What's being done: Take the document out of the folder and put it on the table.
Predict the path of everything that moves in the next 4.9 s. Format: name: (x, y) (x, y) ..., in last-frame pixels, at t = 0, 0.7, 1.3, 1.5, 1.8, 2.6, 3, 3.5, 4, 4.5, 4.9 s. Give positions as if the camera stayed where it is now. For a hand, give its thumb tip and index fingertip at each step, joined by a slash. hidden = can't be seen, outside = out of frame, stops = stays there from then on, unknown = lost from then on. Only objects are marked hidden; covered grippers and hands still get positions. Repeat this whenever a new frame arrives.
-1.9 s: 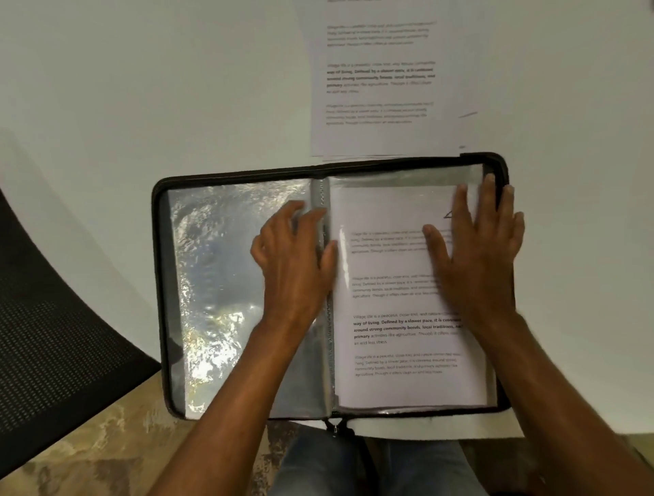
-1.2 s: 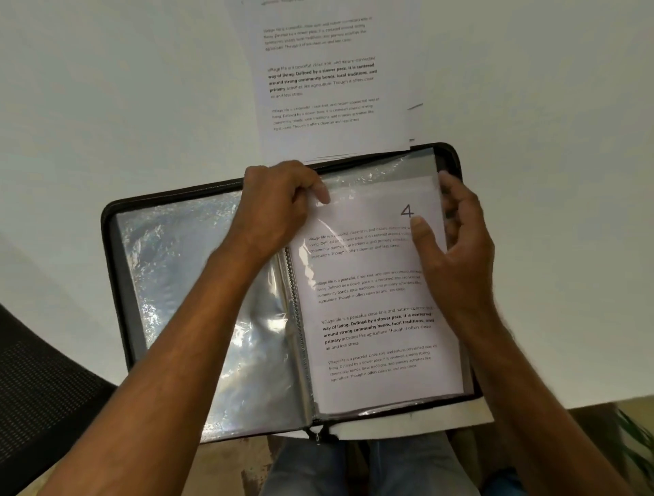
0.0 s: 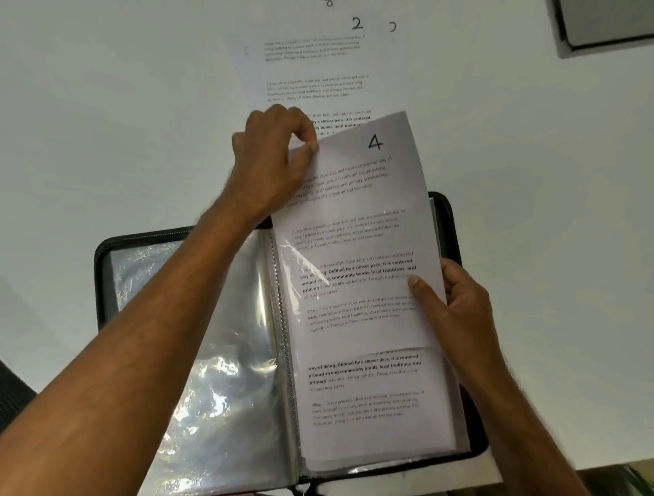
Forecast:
printed sheet marked 4: (356, 240) (346, 218) (336, 126) (328, 102) (327, 104) (325, 110) stops
black folder with clear plastic sleeves: (284, 348) (283, 342) (283, 338) (280, 332) (283, 324) (285, 338) (289, 343) (289, 340) (294, 338) (284, 339) (284, 339)
left hand: (309, 145)/(309, 143) (286, 199)/(281, 202) (267, 106)/(256, 131) (261, 83)/(260, 104) (260, 79)/(256, 76) (251, 261)/(259, 251) (175, 296)/(228, 300) (96, 328)/(164, 326) (146, 337)/(148, 342) (239, 307)/(222, 280) (300, 247)/(296, 216)
right hand: (417, 280)/(417, 263) (417, 271)/(414, 261) (419, 278)/(417, 264) (419, 275)/(417, 262) (421, 271)/(418, 258) (370, 269)/(349, 272) (232, 306)/(208, 307) (178, 320)/(160, 311) (254, 302)/(245, 278) (375, 272)/(411, 227) (389, 267)/(390, 240)

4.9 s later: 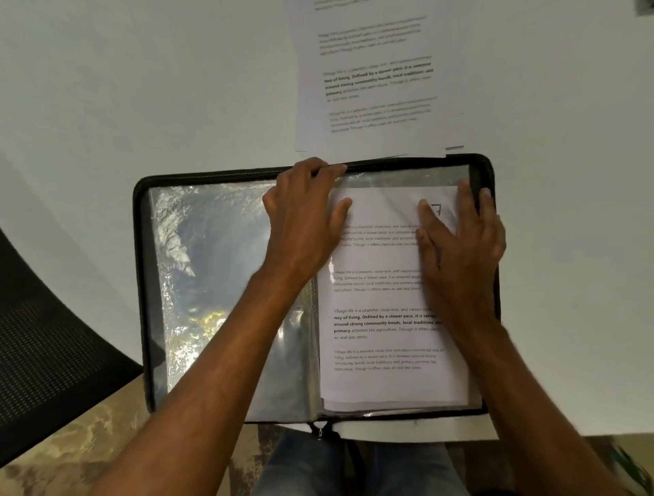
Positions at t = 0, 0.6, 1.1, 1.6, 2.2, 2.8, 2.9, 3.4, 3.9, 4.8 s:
printed sheet marked 7: (393, 295) (393, 295) (397, 295) (400, 270) (403, 115) (397, 123) (394, 82) (385, 0) outside outside
black folder with clear plastic sleeves: (315, 291) (313, 294) (313, 294) (315, 296) (315, 293) (313, 289) (312, 288) (315, 278) (317, 292) (317, 295)
left hand: (342, 201)/(340, 169) (330, 186)/(355, 198) (372, 194)/(381, 184) (370, 169)/(370, 167) (346, 19)/(342, 6) (313, 114)/(305, 135) (306, 86)/(302, 107) (302, 11)/(307, 18) (327, 144)/(329, 131) (179, 210)/(246, 228)
right hand: (428, 230)/(431, 203) (461, 234)/(476, 200) (465, 232)/(466, 215) (460, 230)/(470, 207) (462, 223)/(464, 211) (467, 221)/(468, 209) (466, 222)/(468, 209) (465, 221)/(468, 207) (455, 251)/(450, 249) (232, 310)/(231, 263)

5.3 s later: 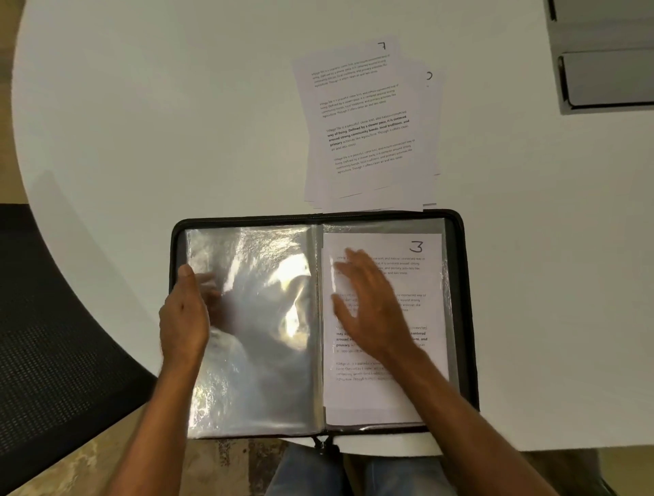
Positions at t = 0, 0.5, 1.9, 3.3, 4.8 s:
printed sheet marked 3: (384, 327) (384, 327) (384, 324) (383, 212) (367, 135)
left hand: (184, 267)/(213, 279) (290, 292)/(277, 261) (373, 237)/(378, 230) (330, 206)/(328, 214) (334, 217)/(331, 196)
right hand: (335, 296)/(339, 262) (415, 264)/(440, 230) (445, 276)/(445, 258) (442, 274)/(440, 267) (420, 294)/(410, 299)

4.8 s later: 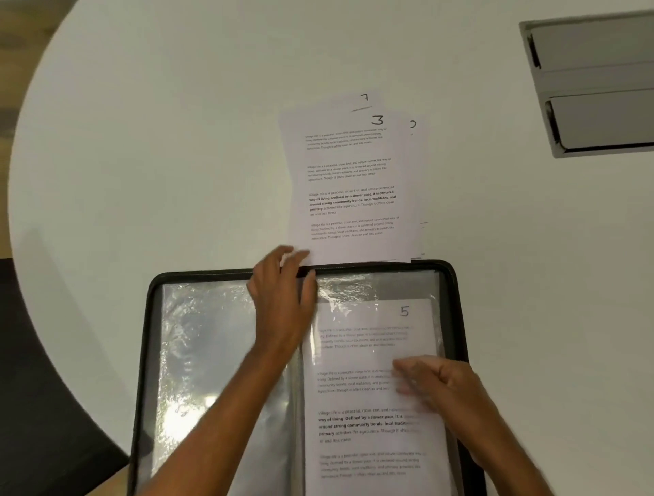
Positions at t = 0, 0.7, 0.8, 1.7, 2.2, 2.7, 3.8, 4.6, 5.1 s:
printed sheet marked 5: (373, 401) (373, 401) (373, 401) (373, 401) (373, 401) (373, 401) (373, 401) (367, 317) (363, 305)
left hand: (310, 275)/(307, 253) (206, 335)/(244, 336) (182, 336)/(229, 340) (205, 358)/(174, 337) (307, 357)/(295, 324) (326, 298)/(326, 264) (360, 311)/(365, 292) (347, 219)/(350, 223) (310, 262)/(303, 249)
right hand: (404, 363)/(393, 370) (228, 404)/(227, 369) (218, 411)/(215, 373) (372, 337)/(399, 296) (388, 333)/(393, 305) (413, 357)/(448, 318) (435, 355)/(431, 338) (428, 366)/(431, 348) (430, 366)/(428, 355)

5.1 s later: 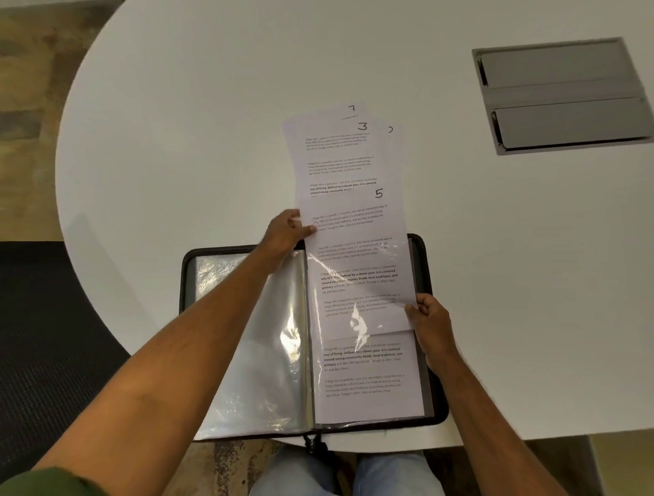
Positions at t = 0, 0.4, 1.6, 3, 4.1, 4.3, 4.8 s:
printed sheet marked 5: (358, 264) (355, 246) (345, 167) stops
left hand: (317, 232)/(310, 223) (304, 213)/(303, 220) (315, 232)/(317, 224) (217, 332)/(224, 344) (343, 264)/(344, 241) (340, 256)/(349, 259) (340, 258)/(355, 263)
right hand: (407, 307)/(406, 299) (405, 307)/(406, 299) (398, 315)/(396, 312) (305, 332)/(300, 310) (389, 284)/(390, 267) (396, 288)/(411, 259) (410, 293)/(409, 279)

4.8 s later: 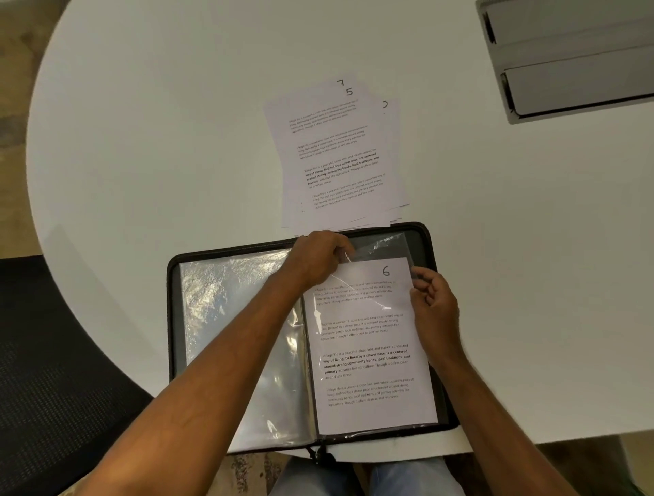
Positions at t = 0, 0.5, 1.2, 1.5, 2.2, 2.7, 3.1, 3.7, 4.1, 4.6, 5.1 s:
printed sheet marked 6: (368, 343) (373, 344) (360, 248) (355, 257) (351, 226) (340, 150) (338, 155) stops
black folder with clear plastic sleeves: (305, 340) (308, 339) (307, 340) (305, 337) (303, 333) (309, 318) (310, 316) (309, 338) (307, 342) (304, 343) (300, 349)
left hand: (335, 254)/(353, 258) (354, 261)/(359, 264) (342, 170)/(343, 173) (322, 182)/(304, 176) (292, 191)/(294, 199) (286, 137)/(290, 132) (282, 161)/(280, 146) (257, 301)/(224, 284) (224, 339)/(182, 329) (211, 328)/(214, 323) (323, 317)/(328, 312)
right hand: (415, 289)/(414, 273) (413, 289)/(410, 276) (408, 291)/(413, 279) (408, 290)/(412, 279) (406, 289)/(410, 279) (408, 293)/(407, 283) (408, 287)/(409, 278) (408, 310)/(424, 281) (403, 331)/(424, 299) (406, 328)/(423, 299) (420, 331)/(430, 307)

